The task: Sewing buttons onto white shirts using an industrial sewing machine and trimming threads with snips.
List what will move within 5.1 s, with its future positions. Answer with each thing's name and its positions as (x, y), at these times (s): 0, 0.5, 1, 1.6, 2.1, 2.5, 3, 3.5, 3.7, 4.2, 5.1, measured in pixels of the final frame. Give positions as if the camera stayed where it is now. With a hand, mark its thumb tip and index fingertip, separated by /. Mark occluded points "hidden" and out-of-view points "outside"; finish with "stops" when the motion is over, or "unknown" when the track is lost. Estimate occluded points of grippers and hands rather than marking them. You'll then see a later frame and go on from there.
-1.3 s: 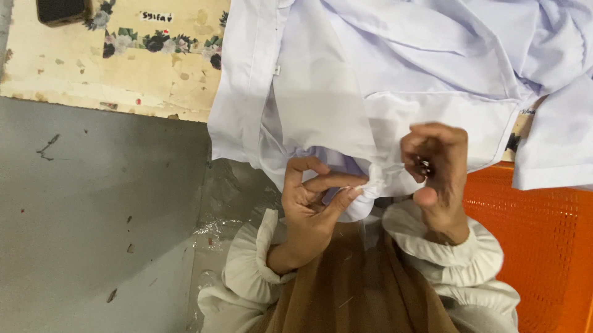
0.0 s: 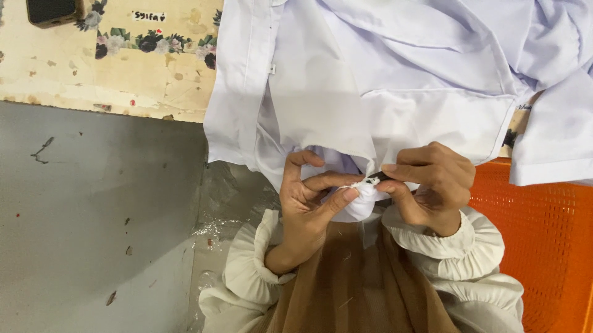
white shirt: (385, 83) (384, 83) (384, 83) (388, 85) (384, 84) (384, 82) (385, 79) (394, 79) (393, 79) (418, 69) (414, 68)
small dark thread snips: (384, 176) (389, 176) (406, 187) (408, 190) (409, 193) (417, 202) (430, 219) (455, 144) (453, 162) (407, 221) (464, 179)
left hand: (356, 193)/(318, 162) (359, 194)/(323, 163) (355, 192)/(321, 162) (354, 187)/(324, 163) (338, 183)/(344, 189) (349, 168)/(356, 157) (359, 181)/(358, 171) (395, 237)/(394, 224) (365, 165)/(343, 141) (333, 72)/(341, 98) (265, 110)/(273, 111)
right hand: (377, 178)/(384, 167) (379, 180)/(386, 167) (394, 191)/(399, 173) (418, 194)/(397, 181) (386, 172)/(381, 165) (399, 171)/(403, 176) (406, 208)/(391, 199) (424, 116)/(425, 117) (429, 126)/(425, 128) (384, 202)/(379, 182) (435, 139)/(434, 143)

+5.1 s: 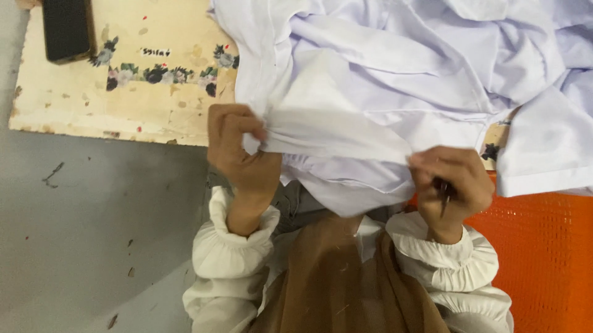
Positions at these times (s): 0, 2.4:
white shirt: (389, 97) (447, 66)
small dark thread snips: (444, 194) (537, 186)
left hand: (260, 138)/(266, 139) (341, 128)/(342, 91)
right hand: (415, 158)/(415, 162) (532, 159)/(535, 142)

